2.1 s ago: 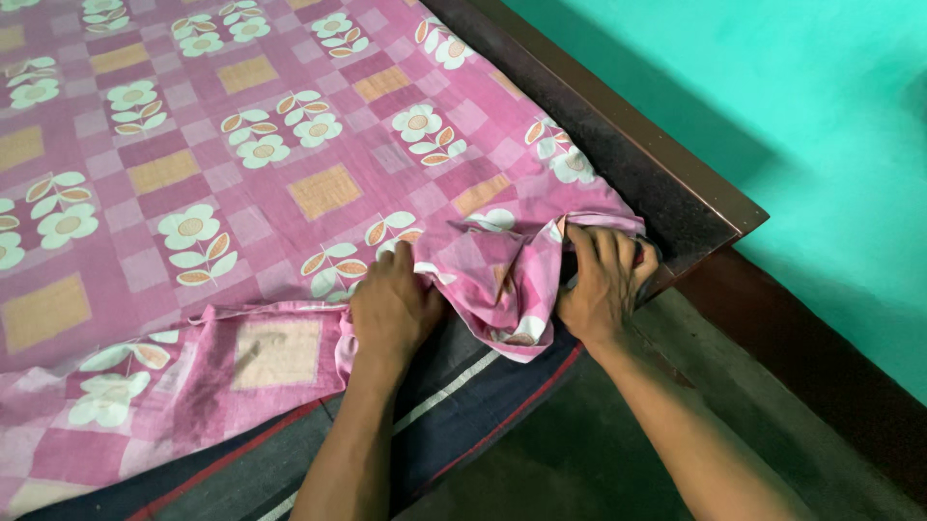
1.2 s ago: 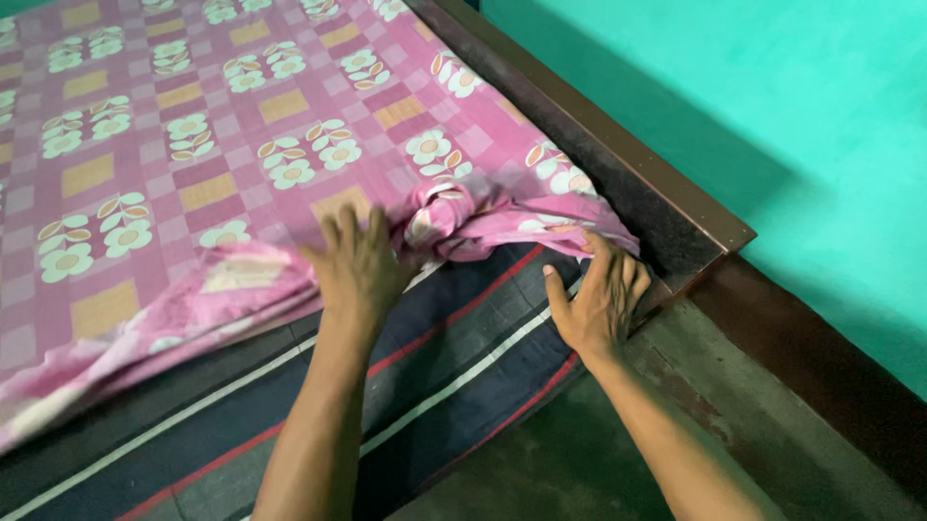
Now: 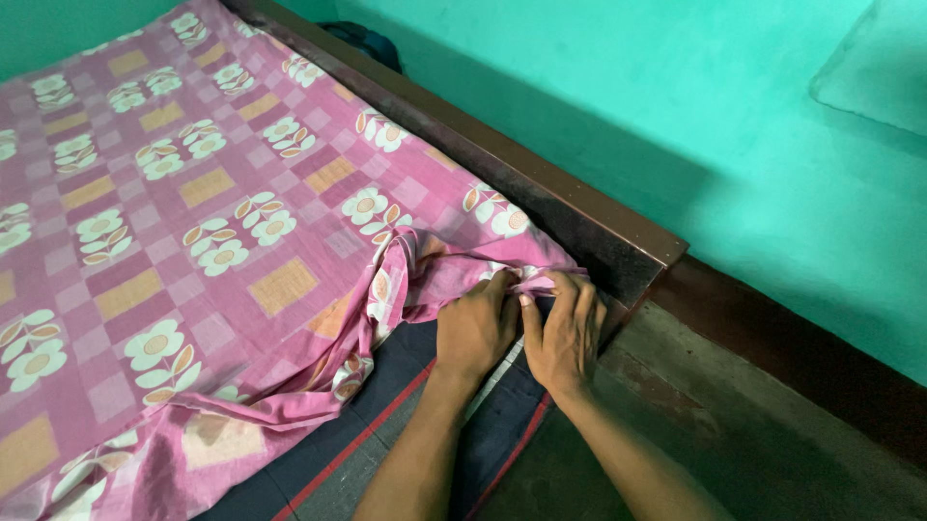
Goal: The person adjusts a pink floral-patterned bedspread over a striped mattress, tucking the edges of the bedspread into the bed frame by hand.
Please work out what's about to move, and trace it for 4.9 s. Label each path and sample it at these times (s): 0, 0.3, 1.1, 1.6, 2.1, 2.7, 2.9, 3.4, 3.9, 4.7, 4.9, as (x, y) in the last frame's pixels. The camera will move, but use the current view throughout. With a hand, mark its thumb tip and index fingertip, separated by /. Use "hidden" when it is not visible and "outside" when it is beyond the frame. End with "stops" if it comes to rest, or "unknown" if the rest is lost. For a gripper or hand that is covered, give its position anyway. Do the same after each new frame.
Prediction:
pink floral bedspread: (225, 268) (224, 250) (225, 253) (225, 262) (220, 266) (218, 274) (218, 277) (207, 281) (210, 275) (207, 265) (214, 262)
left hand: (519, 295)/(512, 270) (516, 300)/(505, 282) (516, 276)/(504, 290) (515, 282)/(505, 282) (514, 284)/(502, 287) (514, 278)/(499, 270) (544, 298)/(505, 251) (472, 285)/(474, 255) (476, 261)/(449, 240) (434, 289)/(419, 264) (470, 278)/(447, 281)
right hand: (526, 296)/(552, 270) (565, 266)/(576, 252) (548, 272)/(555, 264) (552, 269)/(550, 255) (561, 229)/(556, 216) (558, 240)/(549, 241) (552, 224)/(545, 239) (528, 292)/(544, 247) (537, 303)/(523, 284) (530, 302)/(518, 255) (530, 303)/(511, 272)

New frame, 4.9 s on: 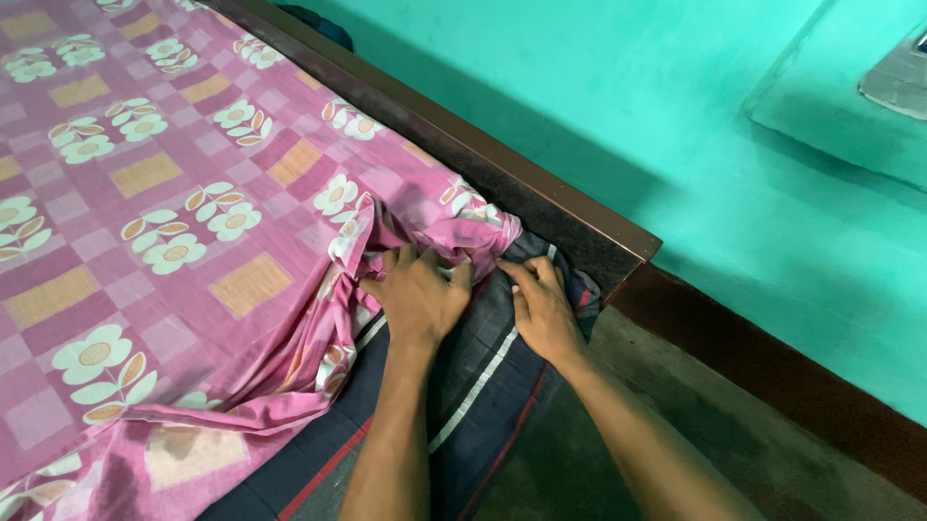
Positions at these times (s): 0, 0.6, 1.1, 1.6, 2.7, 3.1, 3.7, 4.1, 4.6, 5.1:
pink floral bedspread: (191, 239) (189, 247) (251, 232) (244, 225) (187, 242) (171, 243) (156, 255) (145, 256) (151, 254) (160, 199)
left hand: (463, 266)/(438, 269) (449, 265)/(443, 230) (458, 274)/(454, 250) (463, 276)/(454, 251) (473, 266)/(460, 255) (449, 256)/(417, 226) (425, 295)/(395, 263) (394, 256)/(328, 225) (382, 254)/(336, 232) (379, 277)/(344, 246)
right hand: (517, 292)/(500, 262) (501, 222)/(508, 199) (491, 211)/(494, 211) (482, 235)/(488, 229) (472, 213)/(479, 190) (461, 226)/(469, 204) (454, 212)/(446, 208) (428, 253)/(432, 195) (425, 270)/(439, 221) (402, 286)/(365, 233)

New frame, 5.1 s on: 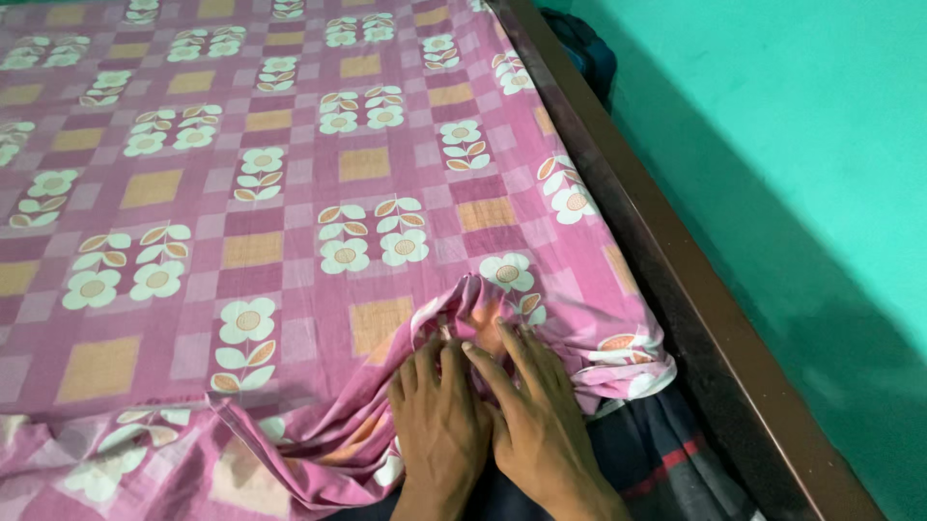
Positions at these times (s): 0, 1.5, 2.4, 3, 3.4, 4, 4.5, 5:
pink floral bedspread: (304, 239) (196, 260) (176, 257) (157, 191) (176, 203) (170, 217) (172, 221) (163, 211)
left hand: (473, 388)/(453, 339) (375, 467)/(308, 396) (346, 464)/(318, 437) (321, 371)/(271, 328) (315, 370)/(258, 323) (305, 373)/(280, 359) (306, 374)/(293, 347) (323, 330)/(313, 276)
right hand: (493, 411)/(476, 343) (455, 400)/(483, 350) (462, 410)/(476, 355) (442, 360)/(476, 300) (462, 268)/(504, 246) (383, 357)/(404, 280) (379, 363)/(410, 280) (376, 370)/(410, 279)

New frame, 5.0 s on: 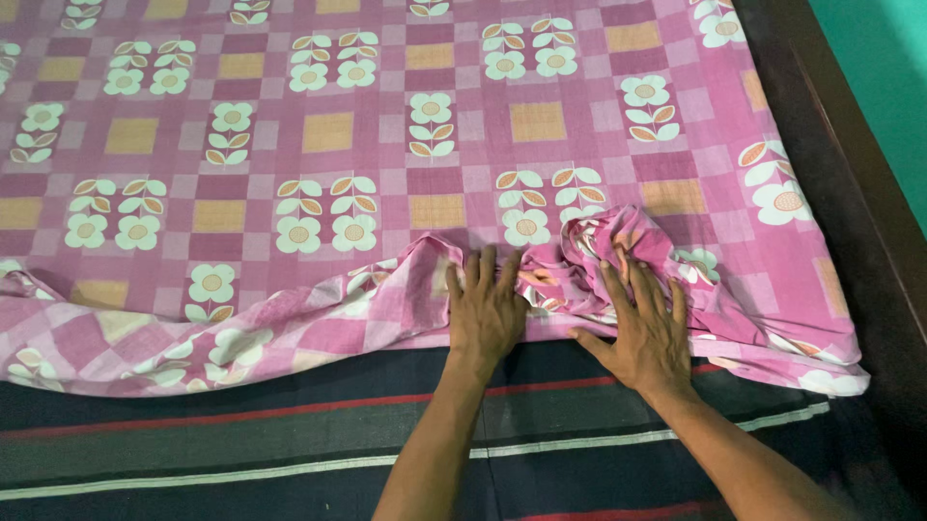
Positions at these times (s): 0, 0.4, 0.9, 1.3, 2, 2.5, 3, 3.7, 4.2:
pink floral bedspread: (398, 188) (398, 194) (413, 193) (466, 172) (508, 145) (518, 140) (520, 139) (549, 142) (547, 148)
left hand: (521, 296)/(513, 248) (454, 342)/(427, 301) (580, 310)/(566, 266) (591, 305)/(560, 265) (581, 339)/(545, 302) (579, 337)/(542, 297) (577, 340)/(540, 299) stops
right hand: (571, 335)/(606, 262) (573, 330)/(606, 261) (602, 299)/(617, 262) (604, 295)/(611, 268) (845, 367)/(851, 373) (819, 381)/(840, 380) (799, 375)/(808, 370) (694, 398)/(761, 391) (692, 390)/(756, 389)

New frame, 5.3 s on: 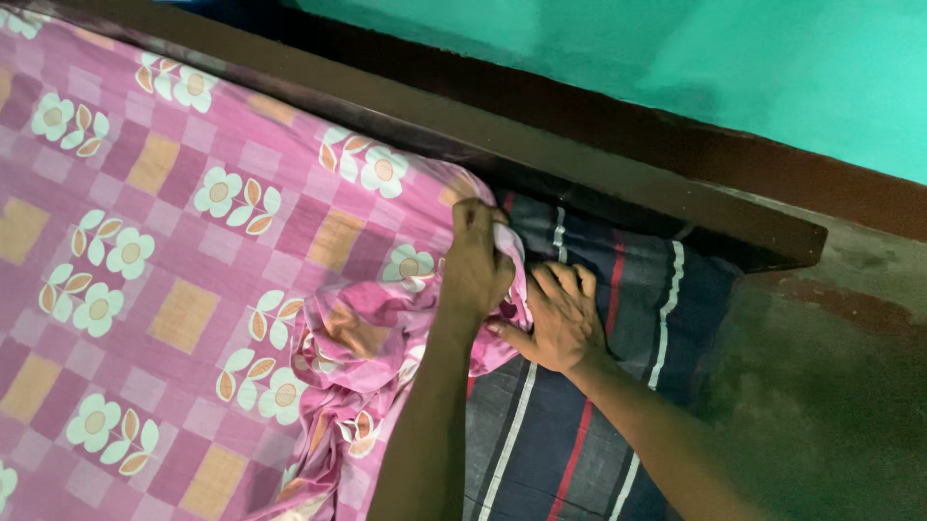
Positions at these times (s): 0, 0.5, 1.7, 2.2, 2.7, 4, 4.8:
pink floral bedspread: (203, 289) (204, 285) (198, 324) (188, 339) (187, 342) (165, 349) (169, 353)
left hand: (493, 252)/(499, 215) (494, 275)/(452, 245) (475, 343)/(396, 298) (384, 327)/(361, 308) (487, 403)/(445, 366) (436, 325)/(391, 332) (447, 323)/(398, 328)
right hand: (494, 328)/(523, 268) (502, 336)/(521, 280) (534, 303)/(532, 269) (523, 315)/(540, 266) (527, 323)/(548, 269) (540, 315)/(548, 281) (474, 188)/(471, 167)

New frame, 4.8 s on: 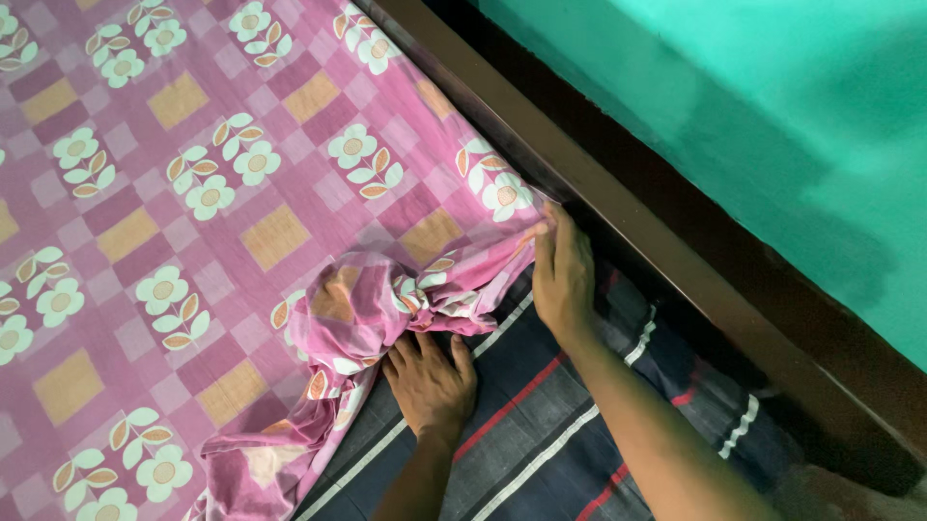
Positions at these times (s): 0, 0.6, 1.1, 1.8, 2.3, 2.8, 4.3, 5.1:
pink floral bedspread: (225, 246) (223, 240) (224, 248) (219, 247) (211, 250) (205, 250) (196, 266) (205, 265)
left hand: (459, 337)/(414, 319) (461, 336)/(417, 316) (464, 341)/(422, 324) (472, 345)/(425, 325) (473, 354)/(431, 335) (481, 370)/(434, 338) (493, 371)/(449, 332) (464, 329)/(433, 314)
right hand: (540, 228)/(546, 209) (530, 221)/(545, 212) (551, 211)/(544, 214) (500, 246)/(513, 251) (468, 245)/(470, 244) (443, 275)/(483, 261) (492, 309)/(500, 289) (493, 316)/(497, 300)

